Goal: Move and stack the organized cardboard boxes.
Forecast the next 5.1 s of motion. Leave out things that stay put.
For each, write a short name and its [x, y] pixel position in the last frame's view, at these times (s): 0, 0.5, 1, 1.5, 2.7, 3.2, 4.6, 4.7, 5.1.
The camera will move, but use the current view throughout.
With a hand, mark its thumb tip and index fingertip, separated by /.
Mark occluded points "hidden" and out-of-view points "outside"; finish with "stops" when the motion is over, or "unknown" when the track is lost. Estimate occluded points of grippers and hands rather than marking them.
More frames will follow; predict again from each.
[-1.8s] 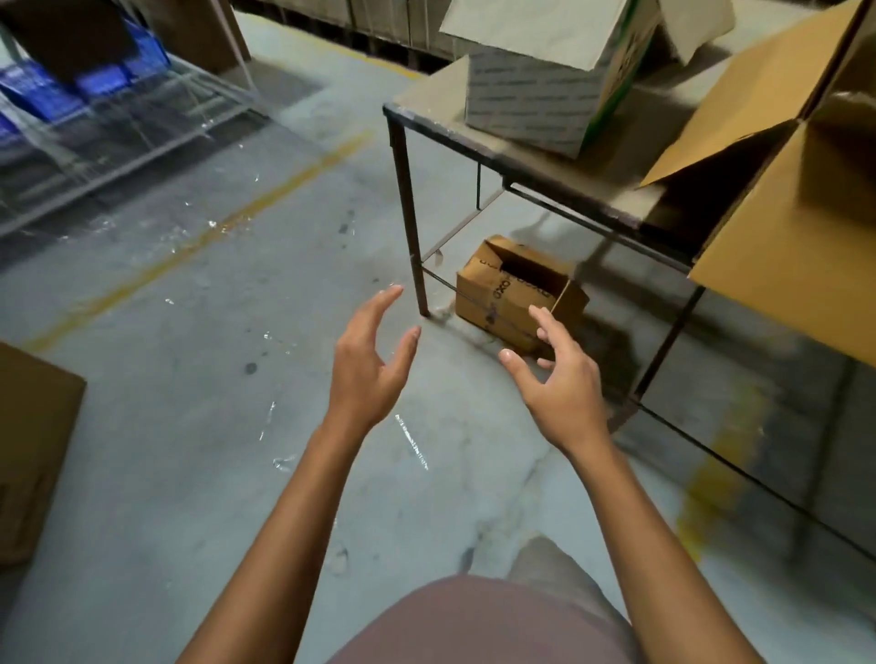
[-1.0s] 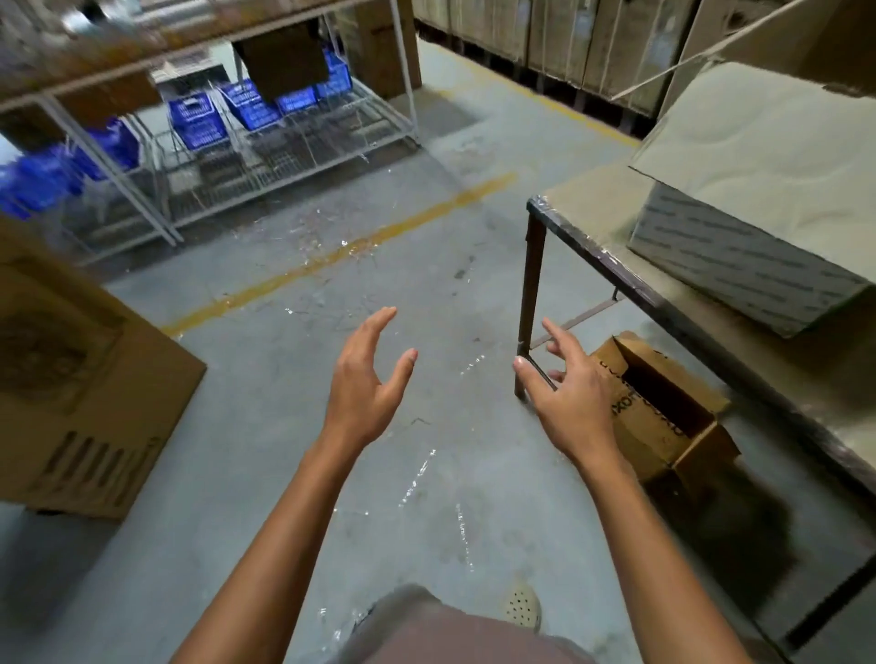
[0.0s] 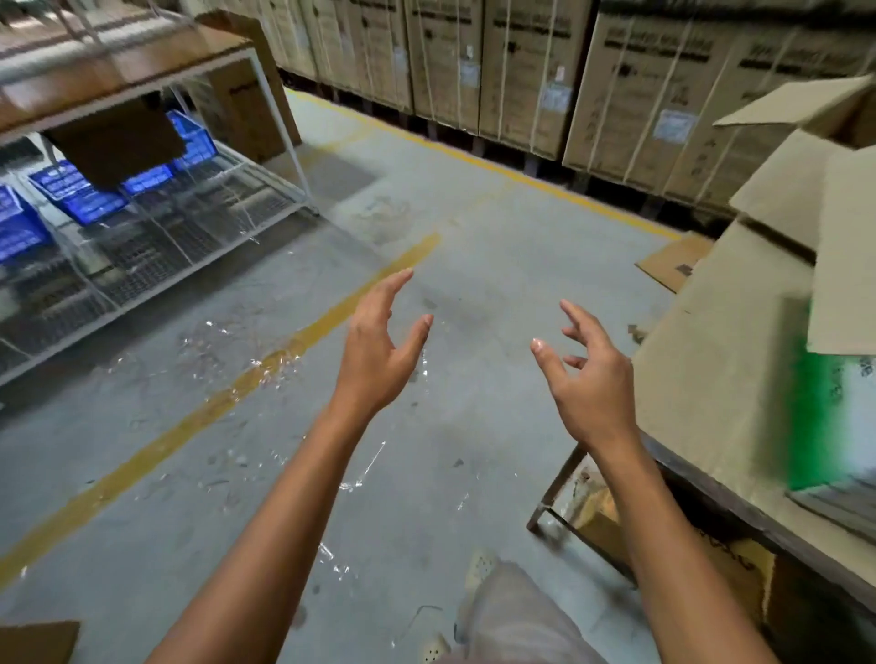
shallow brown cardboard box: [810, 162] [810, 162] [810, 162] [810, 162] [860, 221] [851, 188] outside outside outside
left hand: [427, 314]/[412, 273] [550, 137]/[551, 106] [665, 72]/[678, 46] [768, 26]/[796, 1] outside [853, 95]/[854, 107] outside outside outside
right hand: [540, 339]/[565, 299] [626, 178]/[663, 155] [715, 98]/[761, 85] [774, 68]/[826, 54] [821, 139]/[787, 197] [801, 131]/[782, 150] outside outside outside

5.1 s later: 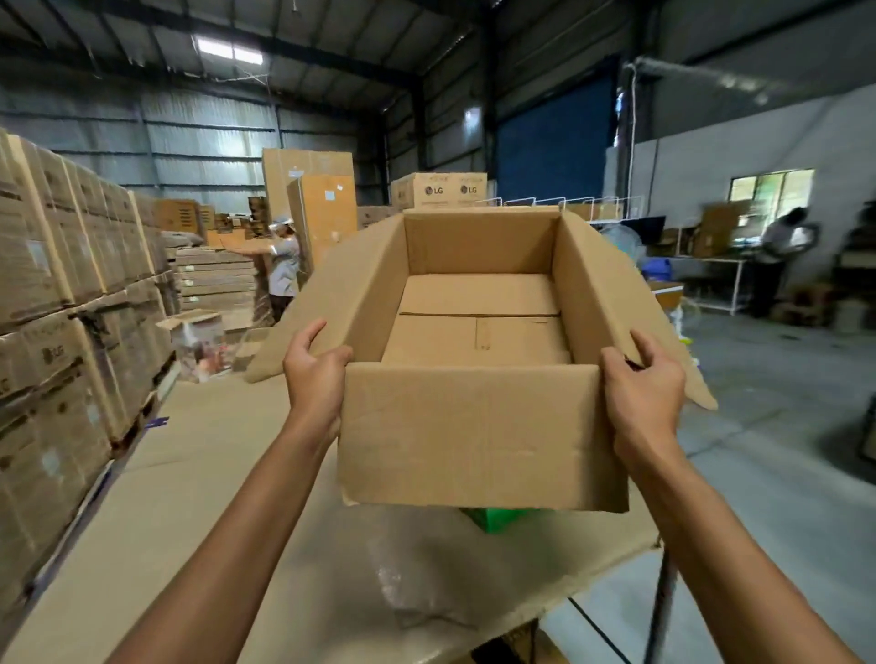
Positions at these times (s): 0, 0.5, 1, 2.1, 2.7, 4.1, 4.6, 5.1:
shallow brown cardboard box: [479, 353] [811, 406] outside [732, 424] [663, 339] [487, 265] [452, 282] [437, 326]
left hand: [347, 352]/[326, 316] [670, 356]/[644, 332] [832, 414]/[800, 393] [671, 414]/[658, 418] [626, 341]/[613, 334] [489, 268]/[483, 259] [466, 282]/[459, 273] [459, 329]/[457, 330]
right hand: [605, 349]/[629, 327] outside outside [787, 406]/[791, 404] [702, 335]/[702, 329] [498, 259]/[495, 253] [451, 269]/[443, 265] [436, 317]/[433, 320]

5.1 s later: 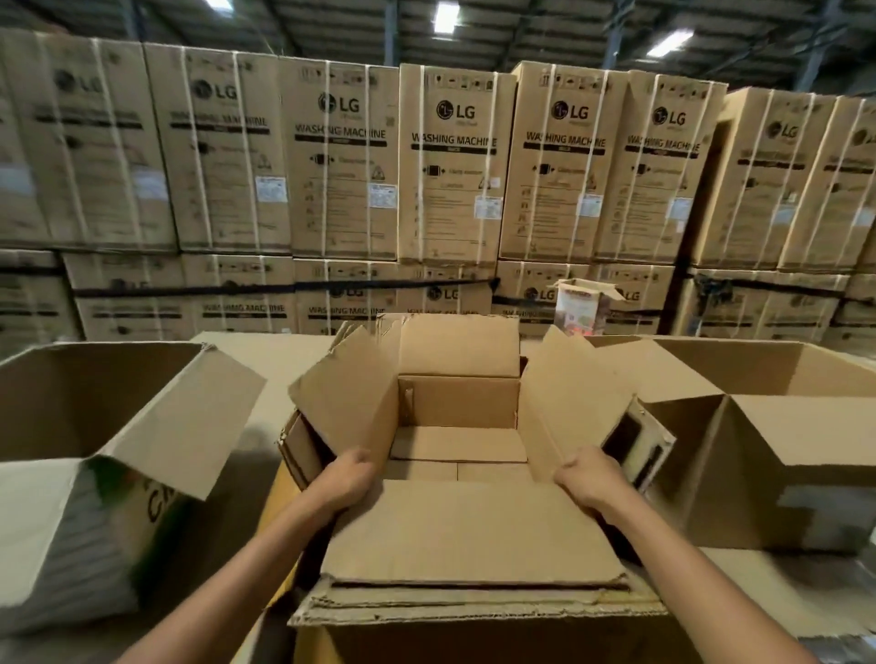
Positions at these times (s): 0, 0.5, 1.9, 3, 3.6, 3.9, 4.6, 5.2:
shallow brown cardboard box: [463, 459] [496, 486] [461, 488] [388, 465] stops
left hand: [367, 467]/[380, 471] [388, 508]/[384, 510] [435, 546]/[431, 477] [528, 556]/[487, 459] unknown
right hand: [554, 477]/[559, 481] [588, 525]/[586, 506] [490, 548]/[472, 485] [630, 565]/[654, 463] outside outside outside outside

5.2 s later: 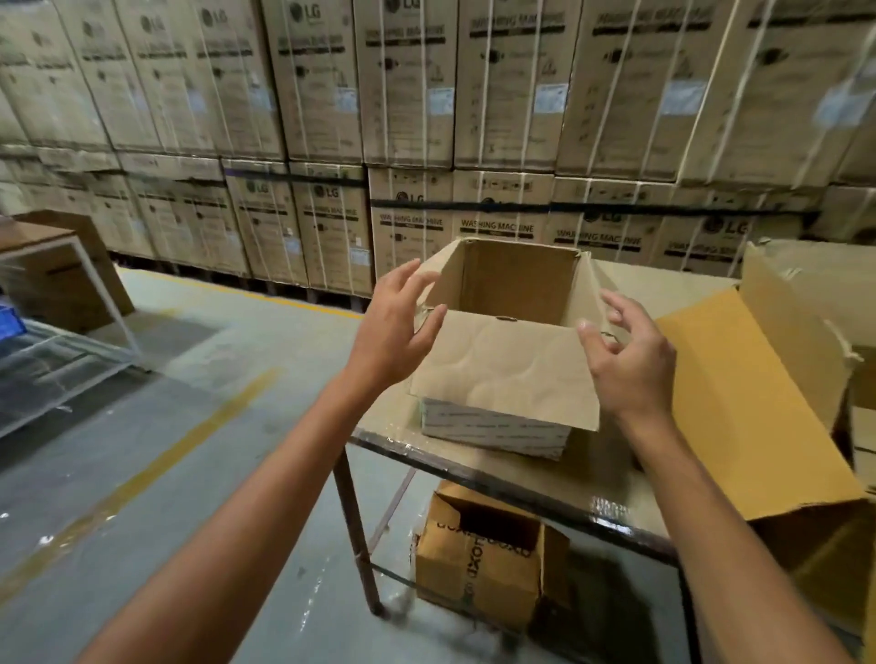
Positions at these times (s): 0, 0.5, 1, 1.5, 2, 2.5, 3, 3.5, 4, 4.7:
green and white printed cardboard box: [504, 342] [512, 348] [524, 356] [520, 369] [523, 423] [713, 360] outside outside outside outside
left hand: [442, 308]/[436, 280] [445, 304]/[434, 279] [432, 310]/[439, 286] [419, 338]/[415, 298] [365, 427]/[382, 394] [412, 485]/[437, 419] [751, 414]/[822, 324] outside outside outside
right hand: [584, 318]/[603, 288] [579, 330]/[582, 354] [591, 347]/[576, 361] [592, 393]/[587, 406] [586, 545]/[581, 528] outside unknown

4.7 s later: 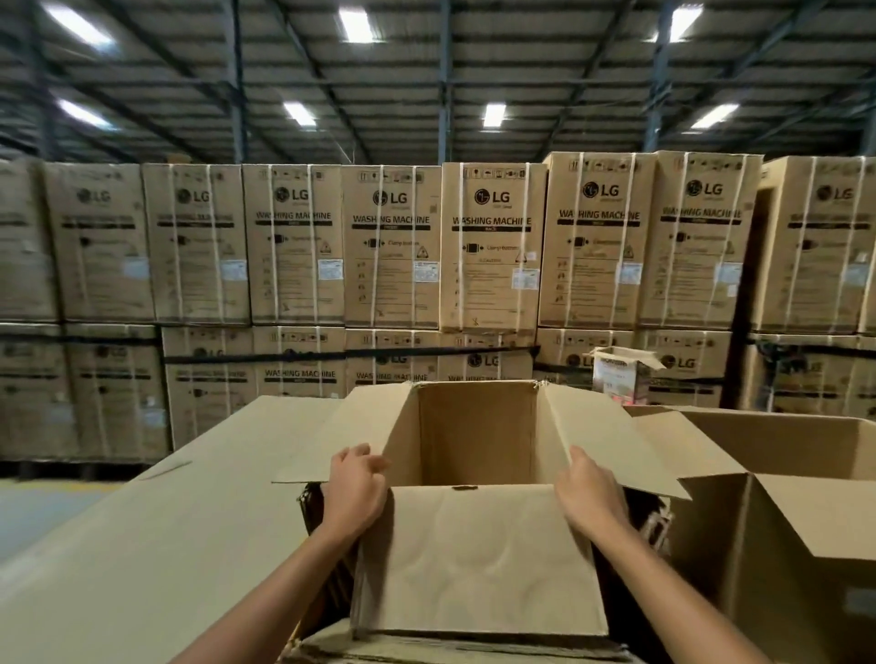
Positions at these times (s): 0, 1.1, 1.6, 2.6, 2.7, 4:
green and white printed cardboard box: [476, 493] [478, 470] [477, 476] [477, 509] [476, 515] [550, 456]
left hand: [371, 474]/[390, 466] [434, 375]/[423, 379] [437, 393]/[436, 385] [435, 448]/[427, 421] [435, 464]/[425, 440] outside
right hand: [565, 470]/[567, 464] [524, 392]/[528, 389] [522, 413]/[523, 398] [527, 471]/[541, 449] [528, 481]/[545, 465] outside

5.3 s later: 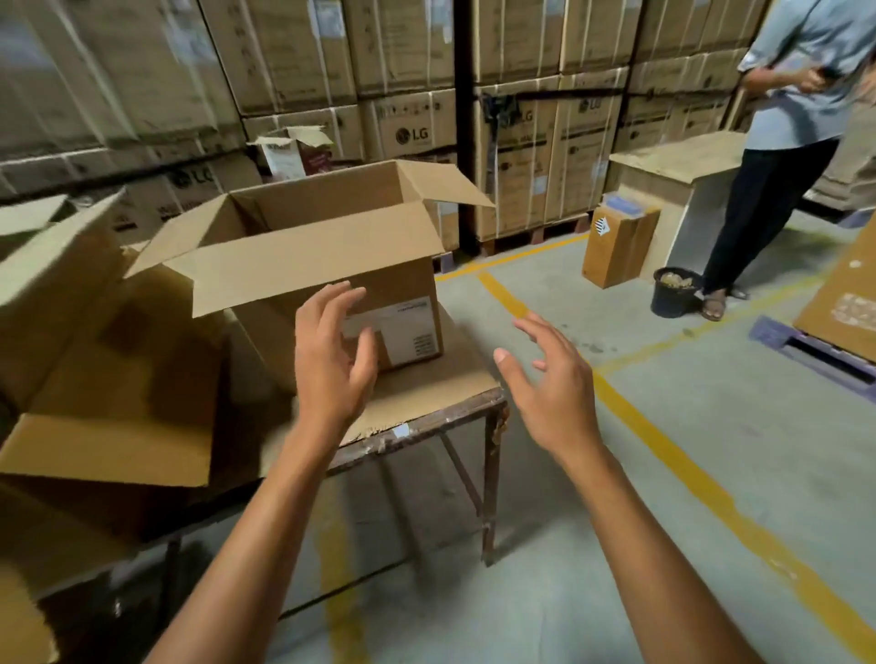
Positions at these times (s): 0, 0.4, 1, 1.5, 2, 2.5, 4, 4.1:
deep brown cardboard box with white label: [328, 274] [328, 274] [337, 278] [359, 261] [365, 252] [402, 255] [438, 278] [417, 278]
left hand: [366, 326]/[362, 295] [375, 215]/[373, 203] [393, 202]/[396, 222] [357, 204]/[363, 226] [372, 225]/[336, 267] [395, 242]/[369, 257] [296, 409]/[234, 388] [244, 468]/[150, 411]
right hand: [503, 348]/[511, 318] [476, 229]/[476, 204] [404, 193]/[399, 208] [404, 174]/[412, 192] [443, 182]/[439, 163] [492, 189]/[494, 192] [758, 391]/[696, 313] [767, 421]/[700, 314]

